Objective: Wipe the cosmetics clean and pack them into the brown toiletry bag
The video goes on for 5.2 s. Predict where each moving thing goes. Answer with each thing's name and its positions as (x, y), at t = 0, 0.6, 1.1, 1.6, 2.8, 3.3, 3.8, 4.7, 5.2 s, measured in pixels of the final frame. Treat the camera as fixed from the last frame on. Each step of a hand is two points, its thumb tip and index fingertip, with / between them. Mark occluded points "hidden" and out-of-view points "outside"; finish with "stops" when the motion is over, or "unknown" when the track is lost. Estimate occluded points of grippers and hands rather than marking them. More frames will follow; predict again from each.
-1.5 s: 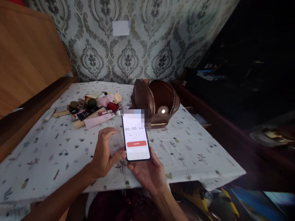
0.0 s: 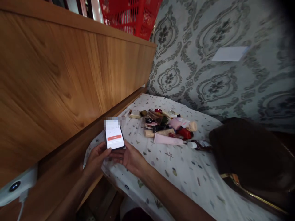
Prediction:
smartphone: (114, 134) (99, 129) (95, 126) stops
blue cloth: hidden hidden hidden hidden hidden (174, 131) (174, 131) (183, 126) (189, 122)
long pink tube: (168, 141) (168, 141) (168, 141) (168, 141) (170, 131) (161, 123) (165, 126) (162, 126) (162, 126)
long black cosmetic stick: hidden hidden hidden hidden (154, 113) (151, 112) (148, 115) (141, 121) (141, 121)
beige tube: (159, 133) (159, 133) (159, 133) (159, 133) hidden (161, 116) (161, 119) (158, 120) (158, 120)
left hand: (113, 147)/(115, 142) (97, 137)/(97, 137) (97, 140)/(97, 139) (112, 146)/(110, 141) (162, 128)/(167, 124) (153, 120)/(157, 114) (154, 124)/(158, 119) (175, 129)/(177, 128) (185, 118)/(185, 118)
right hand: (122, 138)/(112, 144) (107, 132)/(101, 135) (103, 128)/(99, 130) (122, 131)/(119, 137) (196, 151)/(195, 141) (198, 152)/(196, 142) (197, 151)/(194, 144) (193, 151)/(190, 143) (195, 151)/(192, 144)

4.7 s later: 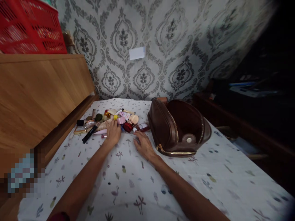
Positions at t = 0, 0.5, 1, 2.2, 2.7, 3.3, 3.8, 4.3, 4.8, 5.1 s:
blue cloth: (118, 124) (120, 119) (136, 126) (126, 132) (126, 133) (126, 135) (126, 140) (128, 141) stops
red jar with rose-gold lid: (128, 127) (128, 127) hidden (136, 129) (132, 137) (135, 138) (133, 136) (133, 140) (136, 144) (135, 145)
left hand: (119, 128)/(122, 125) (116, 117)/(118, 117) (133, 128)/(132, 121) (125, 134)/(124, 127) (126, 135)/(126, 128) (123, 129)/(123, 133) (120, 130)/(122, 128) unknown
right hand: (135, 140)/(132, 134) (135, 140)/(133, 135) (136, 139)/(133, 136) (135, 130)/(135, 125) (129, 140)/(128, 136) (127, 142)/(132, 130) (130, 140)/(134, 131) (127, 142)/(130, 135) (129, 147)/(130, 138) (129, 147)/(130, 140)

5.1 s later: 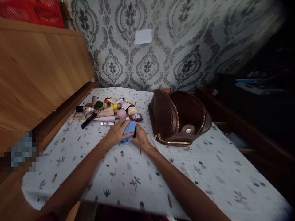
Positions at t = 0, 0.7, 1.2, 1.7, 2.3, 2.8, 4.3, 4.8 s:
blue cloth: (129, 131) (127, 133) (118, 135) (114, 141) (115, 144) (114, 144) (127, 127) (125, 126)
red jar with rose-gold lid: (135, 133) (132, 133) (127, 131) (128, 129) (128, 130) (128, 129) (131, 132) (129, 133)
left hand: (132, 132)/(131, 122) (129, 126)/(125, 125) (120, 123)/(121, 128) (122, 127)/(126, 122) (126, 132)/(126, 125) (125, 134)/(127, 123) (130, 131)/(131, 122) (127, 128)/(125, 126)
right hand: (129, 134)/(130, 128) (127, 135)/(126, 127) (124, 137)/(125, 124) (124, 136)/(127, 122) (124, 136)/(127, 122) (125, 136)/(128, 120) (126, 135)/(126, 124) (124, 137)/(125, 124)

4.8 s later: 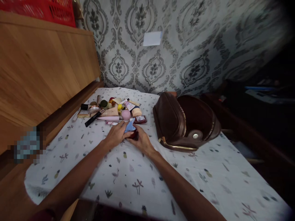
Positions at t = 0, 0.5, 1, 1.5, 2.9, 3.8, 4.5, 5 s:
blue cloth: (130, 126) (125, 125) (124, 123) (128, 123) (127, 128) (130, 127) (131, 129) (131, 135)
red jar with rose-gold lid: (134, 134) (135, 128) (131, 134) (134, 139) (136, 131) (138, 130) (142, 130) (139, 134)
left hand: (132, 129)/(130, 127) (126, 121)/(129, 124) (126, 123)/(126, 128) (130, 125)/(132, 121) (133, 134)/(131, 129) (134, 134)/(134, 127) (133, 133)/(136, 122) (136, 134)/(138, 126)
right hand: (127, 138)/(130, 124) (130, 133)/(133, 124) (124, 141)/(129, 127) (131, 145)/(133, 131) (136, 136)/(138, 126) (140, 133)/(142, 128) (150, 130)/(142, 131) (141, 137)/(139, 129)

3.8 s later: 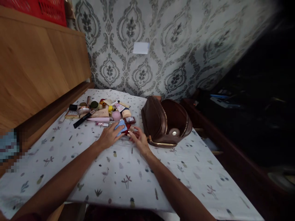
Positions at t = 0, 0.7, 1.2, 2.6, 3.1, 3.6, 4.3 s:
blue cloth: (120, 127) (122, 129) (121, 134) (142, 138) (152, 127) (162, 121) (155, 119)
red jar with rose-gold lid: (128, 130) (131, 129) (128, 133) (152, 132) (170, 130) (182, 127) (187, 118)
left hand: (124, 133)/(124, 127) (123, 133)/(126, 122) (126, 133)/(128, 126) (149, 130)/(147, 122) (162, 134)/(159, 117) (166, 132)/(165, 114) (158, 117)/(156, 112)
right hand: (130, 132)/(131, 128) (138, 129)/(131, 130) (130, 136)/(129, 129) (150, 138)/(154, 125) (170, 138)/(170, 127) (180, 132)/(170, 121) (184, 124)/(181, 110)

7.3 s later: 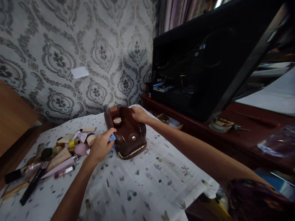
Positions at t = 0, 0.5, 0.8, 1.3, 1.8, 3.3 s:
blue cloth: (112, 138) (113, 139) (113, 143) (97, 163) (93, 164) (88, 158)
left hand: (110, 140)/(117, 132) (110, 140)/(116, 133) (109, 146)/(113, 130) (90, 166)/(94, 160) (85, 166)/(89, 160) (79, 157)/(81, 151)
right hand: (132, 115)/(129, 114) (132, 115)/(129, 113) (127, 113)/(124, 107) (104, 124)/(98, 125) (92, 148)/(93, 140) (95, 150)/(96, 139)

